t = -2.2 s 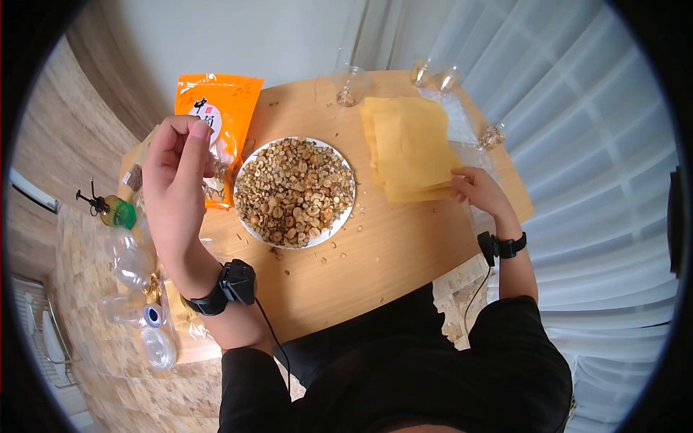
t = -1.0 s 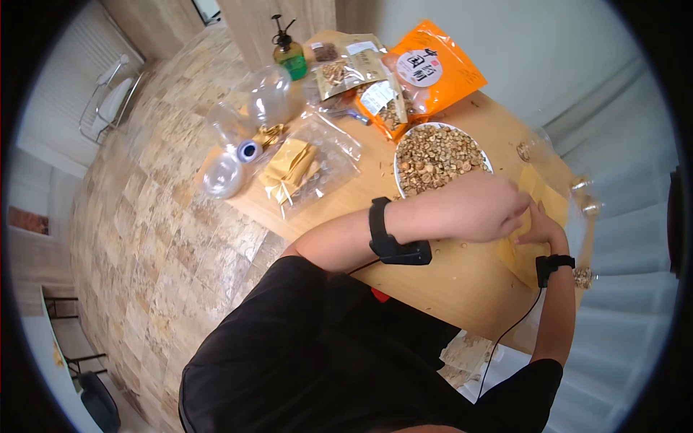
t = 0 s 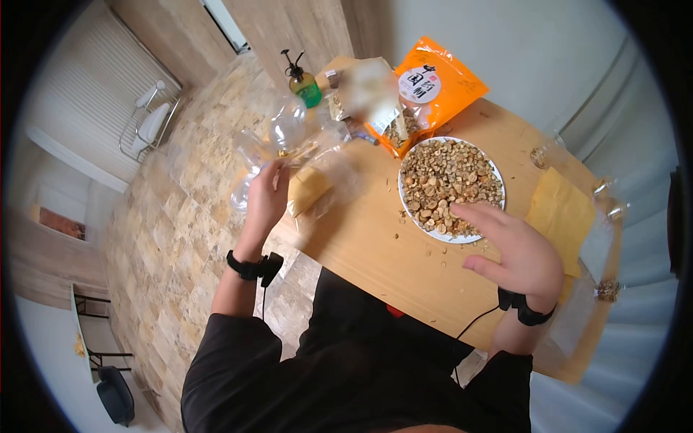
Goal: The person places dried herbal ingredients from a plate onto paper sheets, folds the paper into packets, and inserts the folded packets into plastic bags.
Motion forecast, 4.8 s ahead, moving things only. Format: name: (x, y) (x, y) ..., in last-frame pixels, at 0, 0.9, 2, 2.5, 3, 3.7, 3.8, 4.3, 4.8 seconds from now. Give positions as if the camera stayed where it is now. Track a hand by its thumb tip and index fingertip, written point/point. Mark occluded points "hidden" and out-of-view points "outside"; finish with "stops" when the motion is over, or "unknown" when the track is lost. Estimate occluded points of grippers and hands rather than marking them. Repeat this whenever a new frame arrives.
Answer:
yellow paper packet sheet: (300, 153) (568, 173) (564, 173) (540, 182) (515, 173) (416, 153) (424, 173) (473, 199) (429, 173)
clear printed plastic bag: (298, 141) (574, 125) (554, 125) (515, 147) (499, 155) (539, 141) (537, 150) (531, 139) (537, 143)
left hand: (290, 171)/(288, 164) (513, 150)/(514, 90) (461, 94)/(459, 93) (461, 98)/(474, 84) (491, 165)/(493, 139) (470, 100)/(482, 112) (485, 125)/(491, 134) (506, 136)/(514, 147) (469, 109)/(473, 122)
right hand: (469, 264)/(459, 205) (587, 194)/(592, 154) (584, 182)/(586, 152) (567, 188)/(564, 161) (545, 185)/(537, 163) (588, 180)/(580, 158) (584, 181)/(577, 160) (522, 187)/(528, 151) (556, 198)/(555, 190)

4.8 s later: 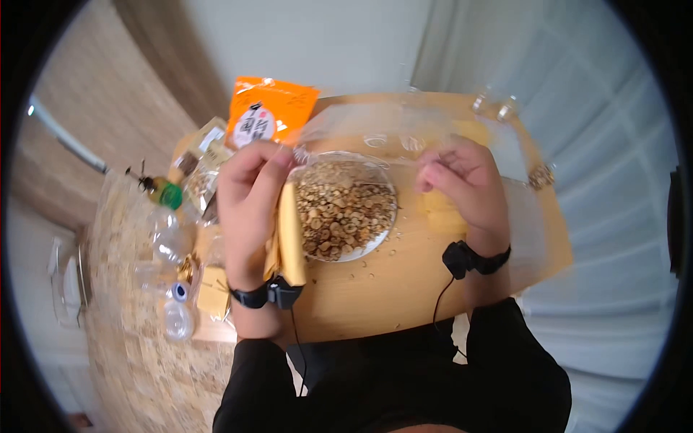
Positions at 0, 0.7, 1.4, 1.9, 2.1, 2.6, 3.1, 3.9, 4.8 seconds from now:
yellow paper packet sheet: (288, 235) (270, 222) (302, 190) (317, 172) (328, 161) (343, 185) (342, 169) (325, 151) (319, 148)
clear printed plastic bag: (374, 135) (526, 230) (521, 220) stops
left hand: (282, 155)/(295, 164) (250, 144)/(259, 166) (280, 156)/(283, 141) (291, 135)/(297, 126) (256, 127)/(292, 137) (312, 181)/(325, 144) (319, 171)/(336, 126) (283, 141)/(297, 124) (259, 135)/(283, 119)
right hand: (428, 171)/(422, 163) (552, 233)/(550, 229) (359, 208)/(343, 196) (346, 167)/(329, 168) (362, 149)/(340, 147) (381, 127)/(358, 127) (366, 143)/(339, 140) (374, 124)/(354, 131) (356, 146)/(360, 136)

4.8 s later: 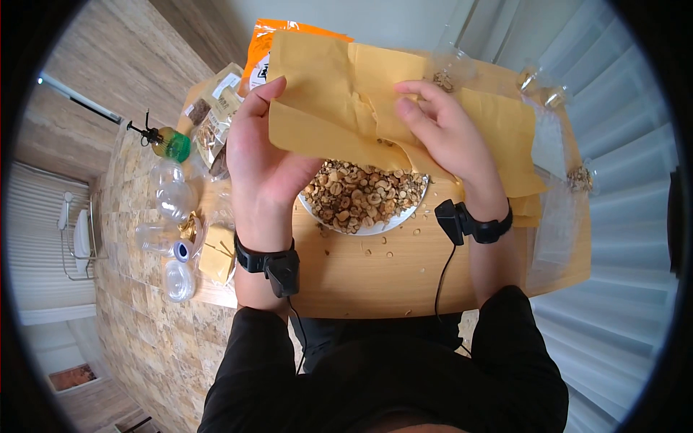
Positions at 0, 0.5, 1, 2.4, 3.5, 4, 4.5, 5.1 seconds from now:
yellow paper packet sheet: (349, 106) (352, 108) (361, 110) (354, 99) (550, 87) (515, 170) (504, 167) (493, 158)
left hand: (270, 85)/(304, 66) (296, 89)/(334, 70) (251, 85)/(280, 68) (228, 72)/(238, 67) (178, 91)/(198, 94) (177, 99)/(199, 98) (185, 98)/(206, 99) (206, 91)/(231, 101)
right hand: (396, 109)/(400, 96) (379, 133)/(381, 97) (438, 85)/(411, 79) (471, 69)/(455, 61) (598, 140)/(593, 127) (520, 215)/(525, 197) (518, 172)/(524, 146) (490, 213)/(485, 154)

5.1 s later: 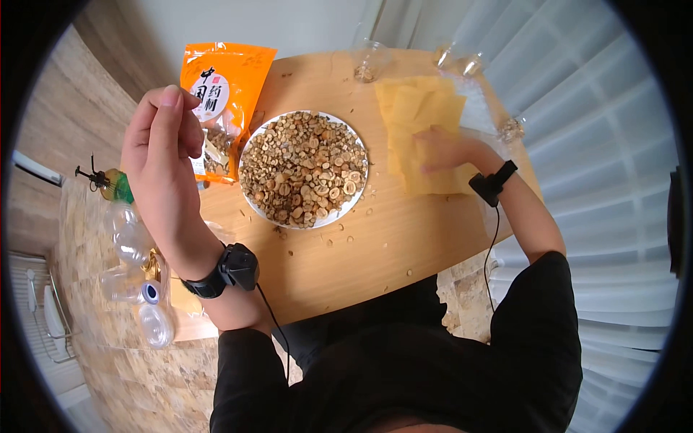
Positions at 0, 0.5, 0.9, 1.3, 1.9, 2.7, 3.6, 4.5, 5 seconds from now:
yellow paper packet sheet: (184, 297) (184, 297) (184, 297) (184, 297) (184, 297) (205, 282) (405, 101) (370, 107) (295, 94)
clear printed plastic bag: hidden hidden (198, 269) (198, 269) (198, 269) (191, 264) (362, 102) (341, 114) (369, 73)
left hand: (169, 94)/(190, 102) (211, 93)/(229, 100) (387, 175)/(384, 157) (368, 188)/(368, 158) (214, 234)/(216, 207) (161, 234)/(162, 225) (207, 69)/(220, 67) (298, 135)/(303, 106) (263, 106)/(246, 89)
right hand: (433, 179)/(415, 128) (436, 173)/(414, 115) (433, 171)/(411, 116) (433, 171)/(411, 114) (437, 171)/(416, 118) (389, 257)/(327, 214) (436, 90)/(394, 50) (405, 90)/(399, 61) (407, 71)/(406, 64)

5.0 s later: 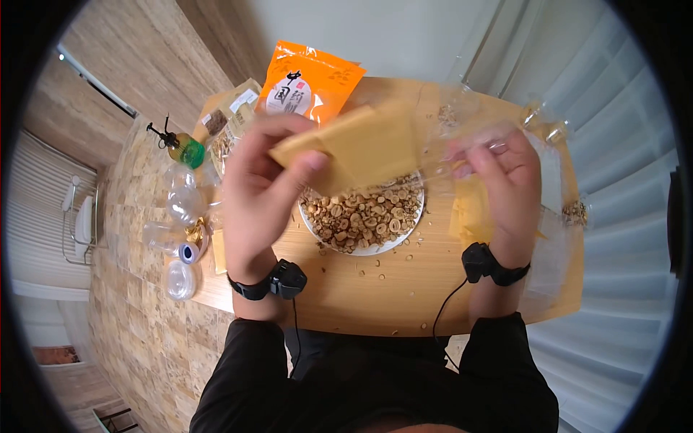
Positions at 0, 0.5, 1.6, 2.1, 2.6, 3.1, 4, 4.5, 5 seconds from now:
yellow paper packet sheet: (352, 149) (226, 196) (375, 231) (351, 219) (329, 225) (301, 213) (321, 206) (340, 202) (378, 174)
clear printed plastic bag: (433, 141) (442, 138) (400, 121) (411, 107) (415, 89) (507, 134) (549, 259) stops
left hand: (317, 156)/(305, 133) (223, 116)/(239, 117) (380, 148)/(389, 152) (345, 127)/(358, 145) (331, 123)/(346, 135) (321, 116)/(336, 137) (314, 120)/(324, 139) (331, 135)/(318, 154) (349, 204)/(348, 125)
right hand: (474, 147)/(475, 138) (524, 135)/(512, 112) (408, 172)/(401, 171) (414, 175)/(408, 173) (434, 150)/(418, 162) (558, 183)/(544, 167) (577, 276)/(587, 269) (342, 248)/(338, 215) (422, 166)/(407, 164)

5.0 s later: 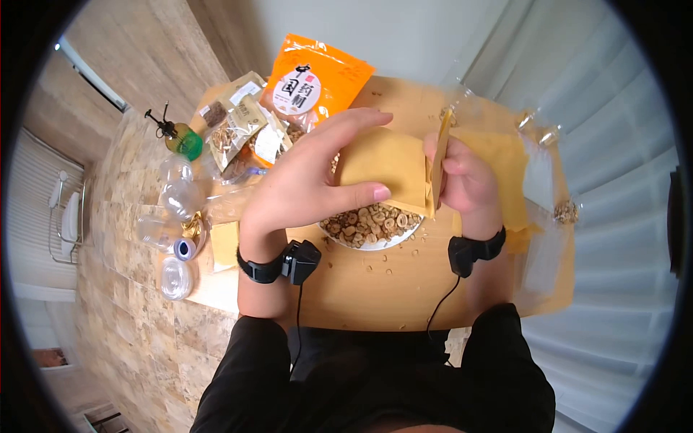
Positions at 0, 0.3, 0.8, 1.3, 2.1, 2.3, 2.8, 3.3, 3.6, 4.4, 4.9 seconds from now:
yellow paper packet sheet: (395, 168) (403, 157) (406, 121) (418, 122) (408, 135) (411, 131) (420, 145) (403, 146) (400, 152) (417, 137) (444, 130)
small portion of dried herb slices: hidden hidden hidden hidden (445, 120) (449, 117) (439, 120) (430, 123) (416, 127) (425, 122) (393, 155)
left hand: (382, 193)/(382, 116) (389, 188)/(390, 120) (405, 140)/(351, 67) (371, 117)/(304, 59) (345, 119)/(343, 104) (345, 120)/(331, 96) (378, 177)/(382, 151) (430, 210)/(442, 168) (430, 219)/(450, 185) (369, 135)/(369, 108) (363, 138)/(369, 121)
right hand: (447, 160)/(431, 158) (456, 141)/(432, 130) (455, 152)/(427, 107) (487, 121)/(463, 101) (475, 113)/(444, 103) (479, 114)/(445, 102) (471, 114)/(434, 106) (467, 113)/(425, 104) (470, 117)/(428, 108) (453, 124)/(427, 109) (469, 121)/(460, 103)

